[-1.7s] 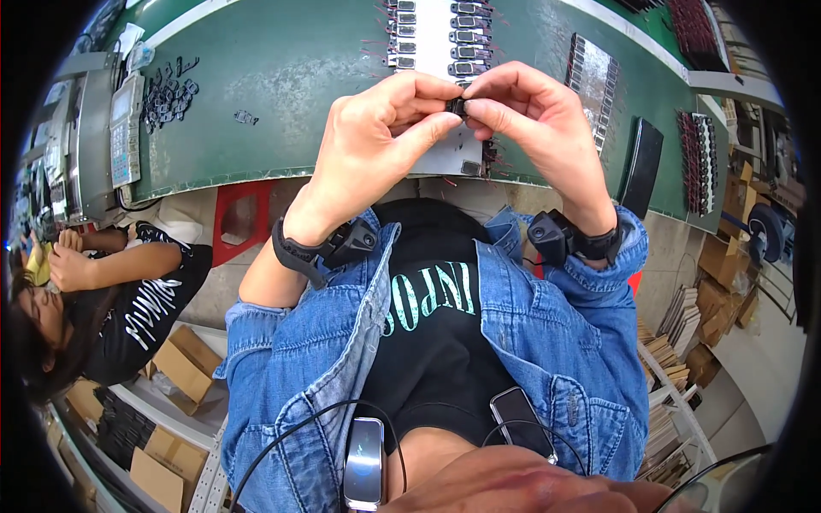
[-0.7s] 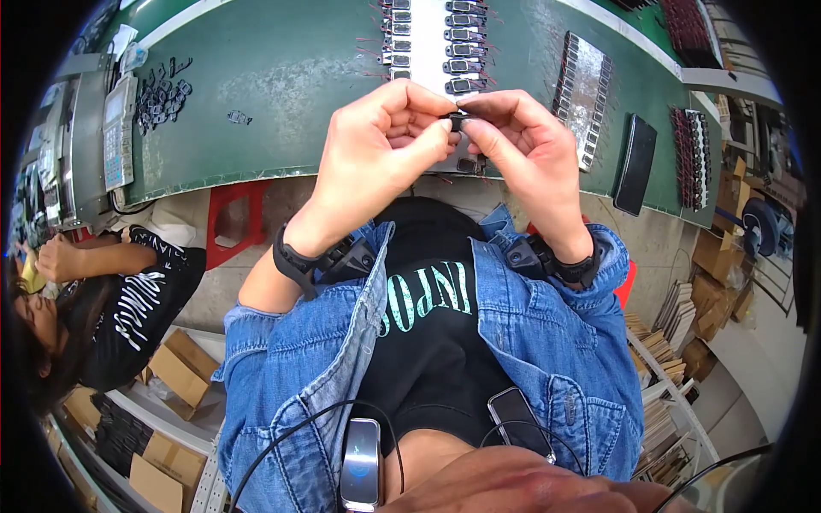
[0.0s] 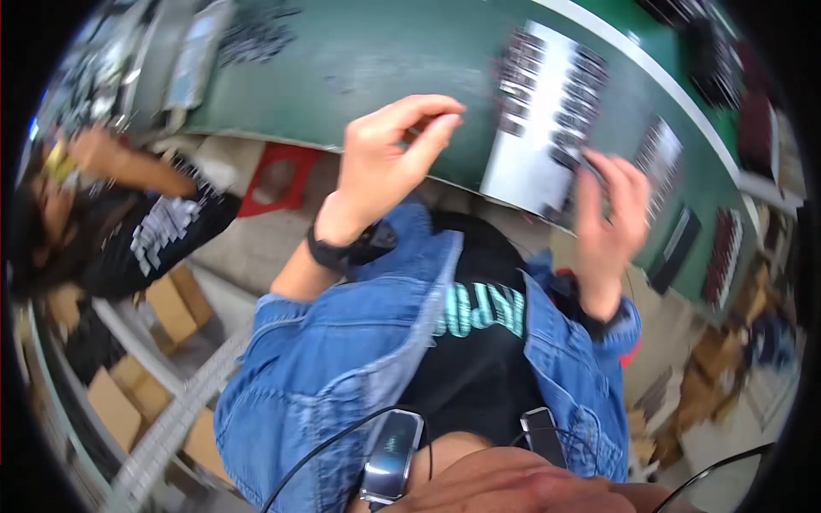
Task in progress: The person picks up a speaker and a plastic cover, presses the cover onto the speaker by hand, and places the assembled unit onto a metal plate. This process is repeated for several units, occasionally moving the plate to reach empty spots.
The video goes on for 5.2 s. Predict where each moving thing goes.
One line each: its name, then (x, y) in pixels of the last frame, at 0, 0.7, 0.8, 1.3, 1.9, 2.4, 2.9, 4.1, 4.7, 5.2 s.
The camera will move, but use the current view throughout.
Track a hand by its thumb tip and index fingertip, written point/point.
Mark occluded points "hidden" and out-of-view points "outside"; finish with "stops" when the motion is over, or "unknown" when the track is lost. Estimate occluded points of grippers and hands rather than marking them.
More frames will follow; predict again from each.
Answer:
black plastic cover: (339, 83) (333, 82) (343, 77) (565, 169) (561, 152) (555, 160) (558, 163) (543, 192) (551, 165) (563, 173)
small wired speaker: hidden (553, 213) (573, 209) (566, 160) (560, 155) (554, 160) (557, 164) (544, 193) (552, 166) (561, 173)
left hand: (436, 114)/(441, 99) (330, 86)/(331, 77) (337, 83)/(337, 77) (539, 165)/(555, 151) (535, 149)/(551, 130) (533, 157)/(552, 140) (537, 160)/(555, 146) (526, 186)/(534, 172) (453, 132)/(462, 118) (305, 78)/(300, 66)
right hand: (582, 178)/(583, 159) (564, 222)/(567, 203) (574, 221)/(580, 200) (570, 170)/(567, 149) (567, 170)/(572, 152) (566, 167)/(565, 151) (568, 166)/(564, 153) (543, 205)/(551, 185) (561, 181)/(565, 162) (554, 34)/(545, 19)

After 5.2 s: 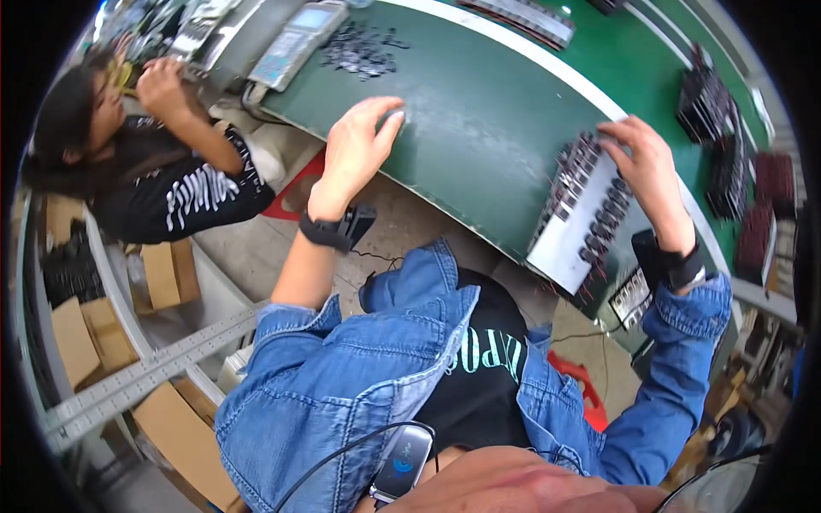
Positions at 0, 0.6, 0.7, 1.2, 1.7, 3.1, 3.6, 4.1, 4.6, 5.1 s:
pile of black plastic covers: (361, 51) (372, 59) (375, 58) (421, 98) (416, 93) (444, 107) stops
black plastic cover: hidden hidden hidden hidden hidden (515, 153) (562, 177) (624, 218) (607, 213) (608, 220)
small wired speaker: hidden hidden hidden hidden (590, 142) (659, 283) (651, 262) (633, 226) (610, 217) (611, 222)
left hand: (399, 114)/(395, 100) (375, 55)/(370, 25) (387, 65)/(385, 33) (457, 114)/(450, 73) (485, 105)/(485, 86) (501, 153)/(511, 143) (499, 162)/(507, 152) (591, 195)/(601, 186) (576, 196)/(586, 186) (576, 206)/(585, 193)
right hand: (609, 143)/(605, 129) (604, 150)/(605, 140) (605, 150)/(605, 139) (591, 146)/(593, 133) (592, 147)/(593, 134) (655, 292)/(657, 279) (642, 268)/(646, 257) (605, 230)/(612, 214) (591, 223)/(597, 213) (593, 221)/(599, 214)

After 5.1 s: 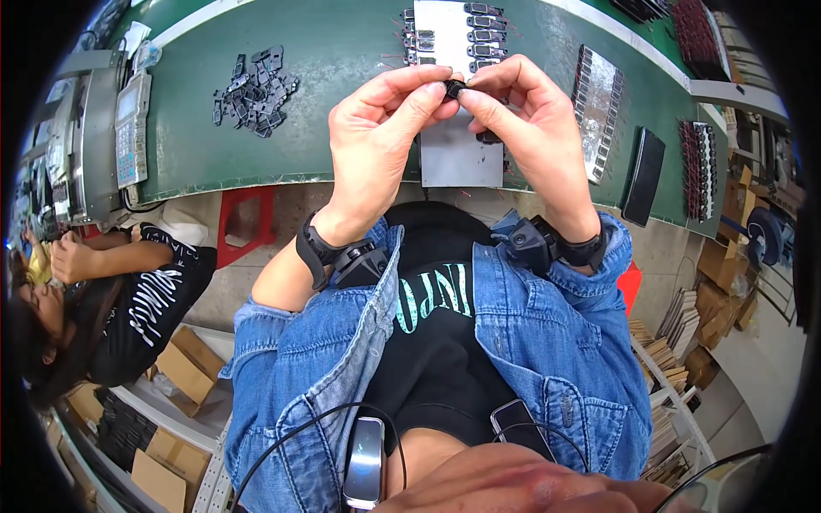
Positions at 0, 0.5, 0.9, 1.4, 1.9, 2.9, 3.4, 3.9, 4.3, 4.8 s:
black plastic cover: (452, 88) (446, 96) (425, 7) (399, 12) stops
small wired speaker: (455, 88) (448, 96) (424, 7) (396, 12) stops
black plastic cover: hidden hidden hidden hidden hidden (319, 79) (379, 78) (413, 86) (415, 88) (420, 98)
small wired speaker: hidden hidden hidden hidden hidden (409, 56) (441, 34) (419, 84) (420, 87) (422, 98)
left hand: (432, 91)/(439, 70) (436, 102)/(440, 71) (352, 14)/outside (247, 85)/(250, 72) (276, 98)/(267, 97) (316, 92)/(306, 82) (375, 96)/(371, 65) (415, 103)/(413, 72) (414, 104)/(412, 77) (412, 108)/(412, 89)
right hand: (467, 95)/(473, 82) (457, 102)/(457, 72) (441, 13)/(438, 5) (441, 7)/outside (431, 32)/(426, 19) (415, 50)/(405, 37) (451, 39)/(441, 29) (427, 87)/(422, 71) (431, 93)/(430, 81) (432, 99)/(428, 82)

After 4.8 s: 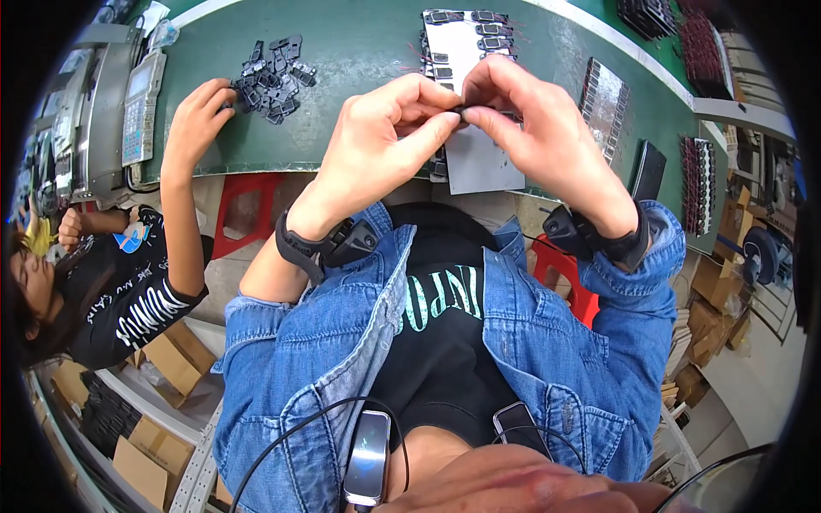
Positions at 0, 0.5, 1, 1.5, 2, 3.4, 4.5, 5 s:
black plastic cover: (458, 113) (445, 42) (444, 33) (449, 43) stops
small wired speaker: (460, 113) (445, 41) (441, 33) (445, 42) stops
black plastic cover: hidden hidden hidden hidden hidden (350, 105) (366, 90) (474, 123)
small wired speaker: hidden hidden hidden hidden hidden (512, 140) (522, 163) (485, 127)
left hand: (450, 123)/(450, 102) (428, 45)/(424, 36) (425, 39)/(419, 30) (474, 146)/(494, 134) (438, 112)/(455, 96) (348, 118)/(342, 103) (352, 90)/(357, 76) (460, 130)/(472, 106)
right hand: (471, 116)/(469, 99) (555, 126)/(554, 100) (522, 160)/(517, 141) (521, 158)/(516, 140) (517, 155)/(513, 139) (528, 137)/(518, 119) (530, 165)/(526, 148) (491, 131)/(487, 113)

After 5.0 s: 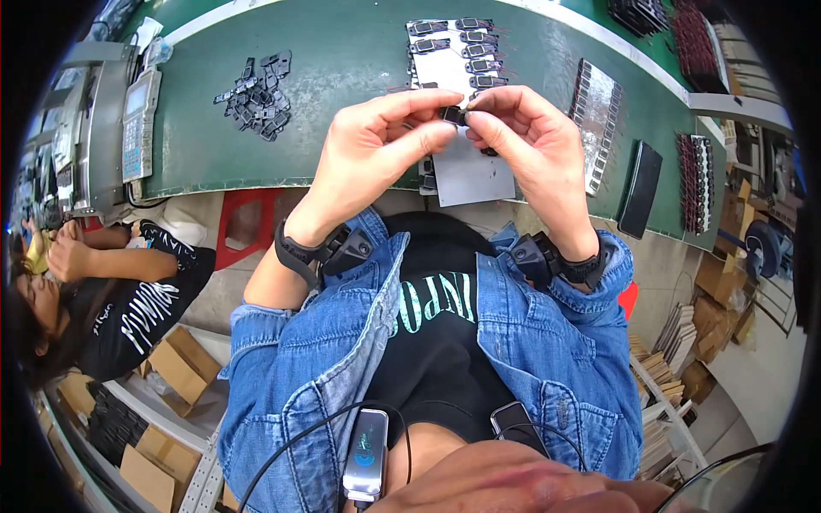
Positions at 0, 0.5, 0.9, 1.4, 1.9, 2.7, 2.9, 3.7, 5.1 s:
black plastic cover: (452, 114) (452, 113) (458, 120) (447, 123) (435, 57) (424, 51) stops
small wired speaker: (462, 117) (457, 114) (462, 120) (449, 123) (433, 57) (420, 51) stops
black plastic cover: hidden hidden hidden hidden hidden (337, 122) (336, 120) (367, 94) (448, 92)
small wired speaker: hidden hidden hidden hidden hidden (433, 125) (430, 125) (469, 90) (460, 89)
left hand: (441, 124)/(452, 101) (444, 128)/(450, 96) (451, 132)/(457, 107) (434, 121)/(440, 115) (420, 62)/(409, 56) (311, 89)/(303, 85) (336, 129)/(328, 120) (379, 108)/(369, 93) (444, 113)/(444, 77)
right hand: (472, 123)/(467, 106) (472, 118)/(469, 103) (473, 118)/(470, 91) (461, 128)/(453, 99) (493, 104)/(486, 84) (451, 133)/(442, 119) (452, 133)/(442, 120) (493, 96)/(483, 72) (472, 91)/(470, 79)

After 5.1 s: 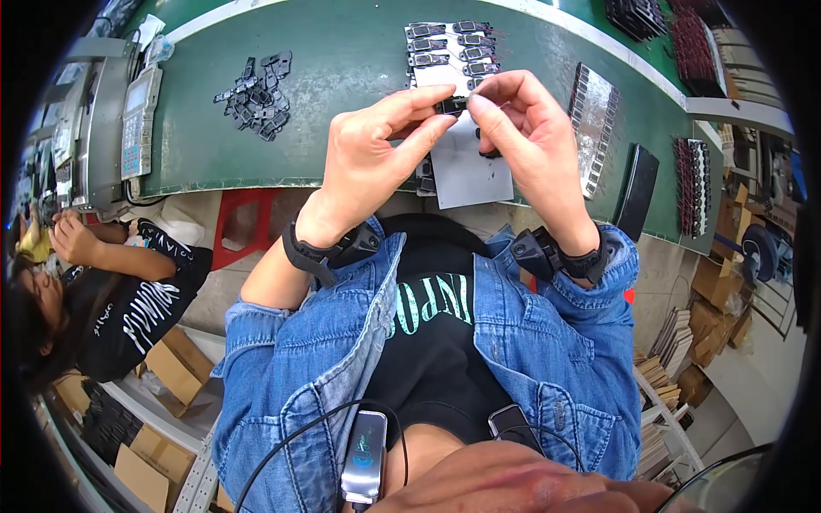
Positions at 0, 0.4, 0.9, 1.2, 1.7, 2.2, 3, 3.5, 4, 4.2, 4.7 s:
black plastic cover: (450, 105) (448, 111) (450, 118) (447, 115) (435, 117) (380, 64) (433, 81) stops
small wired speaker: (462, 103) (455, 111) (455, 118) (451, 115) (440, 117) (378, 66) (430, 82) stops
black plastic cover: hidden hidden hidden hidden hidden hidden hidden hidden (352, 86) (415, 106) (458, 117)
small wired speaker: (426, 91) (426, 91) (426, 91) (426, 91) (426, 91) (433, 93) (527, 81) (554, 116) (526, 125) (481, 112) (468, 114)
left hand: (445, 124)/(447, 89) (442, 131)/(444, 96) (441, 133)/(451, 102) (436, 123)/(445, 101) (430, 122)/(432, 110) (368, 70)/(370, 59) (420, 82)/(417, 80) (292, 64)/(280, 69) (346, 96)/(345, 78) (411, 122)/(411, 89) (453, 136)/(457, 96)
right hand: (474, 104)/(472, 91) (466, 112)/(471, 101) (463, 117)/(462, 99) (452, 120)/(453, 97) (453, 116)/(445, 88) (445, 92)/(441, 78) (540, 92)/(535, 68) (562, 125)/(558, 105) (535, 129)/(520, 112) (503, 108)/(488, 96) (480, 117)/(475, 103)

